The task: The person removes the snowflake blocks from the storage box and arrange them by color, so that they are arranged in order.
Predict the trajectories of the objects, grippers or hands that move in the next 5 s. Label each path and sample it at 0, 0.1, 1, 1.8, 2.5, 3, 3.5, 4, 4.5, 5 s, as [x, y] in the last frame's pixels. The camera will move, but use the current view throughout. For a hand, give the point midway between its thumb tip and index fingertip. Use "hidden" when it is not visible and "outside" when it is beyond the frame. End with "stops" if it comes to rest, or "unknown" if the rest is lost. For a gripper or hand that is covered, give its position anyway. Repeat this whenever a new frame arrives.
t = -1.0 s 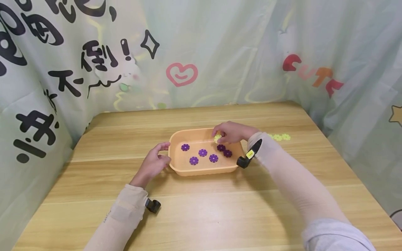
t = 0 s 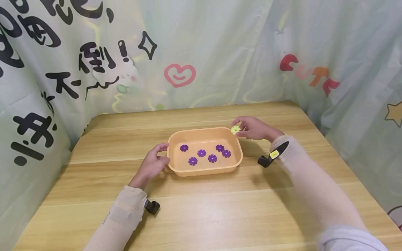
yellow snowflake block: [236, 130] [238, 130] [260, 131] [281, 129] [293, 133] [292, 135] stops
right hand: [238, 131] [241, 131] [264, 131] [284, 130] [297, 132] [297, 134] [296, 135] [291, 131] [270, 127] [249, 130]

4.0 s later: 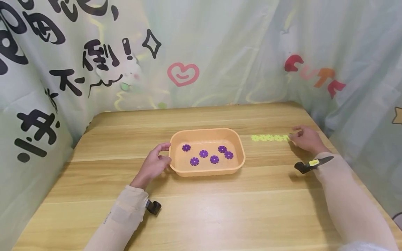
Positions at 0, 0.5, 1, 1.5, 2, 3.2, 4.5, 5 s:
right hand: [295, 132] [274, 128] [253, 130] [235, 131] [218, 136] [204, 154] [204, 152] [208, 149]

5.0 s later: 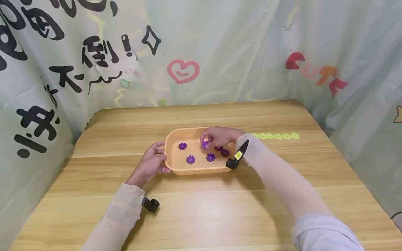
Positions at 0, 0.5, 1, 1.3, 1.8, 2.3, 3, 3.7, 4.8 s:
purple snowflake block: [205, 144] [214, 138] [229, 133] [240, 131] [248, 135] [254, 140] [258, 145] stops
right hand: [207, 147] [216, 140] [231, 135] [243, 133] [250, 137] [257, 143] [261, 147] [261, 147] [247, 137]

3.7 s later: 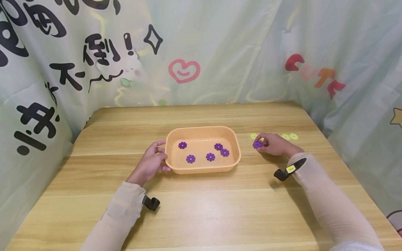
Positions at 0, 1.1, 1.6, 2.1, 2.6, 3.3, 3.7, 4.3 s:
right hand: [261, 147] [248, 137] [226, 135] [208, 144] [199, 155] [195, 159] [197, 160] [194, 158]

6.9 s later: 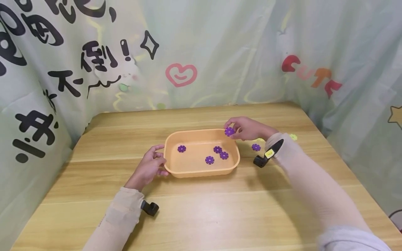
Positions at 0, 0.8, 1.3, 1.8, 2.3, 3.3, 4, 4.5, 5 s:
purple snowflake block: [229, 131] [258, 140] [265, 144] [265, 146] stops
right hand: [231, 134] [261, 141] [268, 145] [268, 148] [268, 148] [255, 140] [227, 131] [208, 136] [195, 143]

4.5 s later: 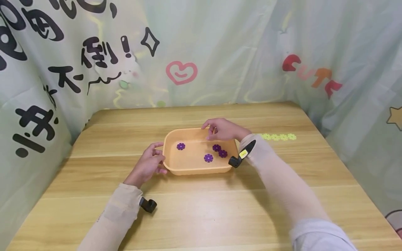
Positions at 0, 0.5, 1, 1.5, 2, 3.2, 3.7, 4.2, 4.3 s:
purple snowflake block: [181, 146] [181, 146] [181, 146] [181, 147] [187, 151] [201, 140] [212, 136] [228, 132] [230, 132]
right hand: [207, 135] [194, 141] [187, 147] [186, 150] [191, 153] [202, 142] [214, 137] [231, 133] [233, 133]

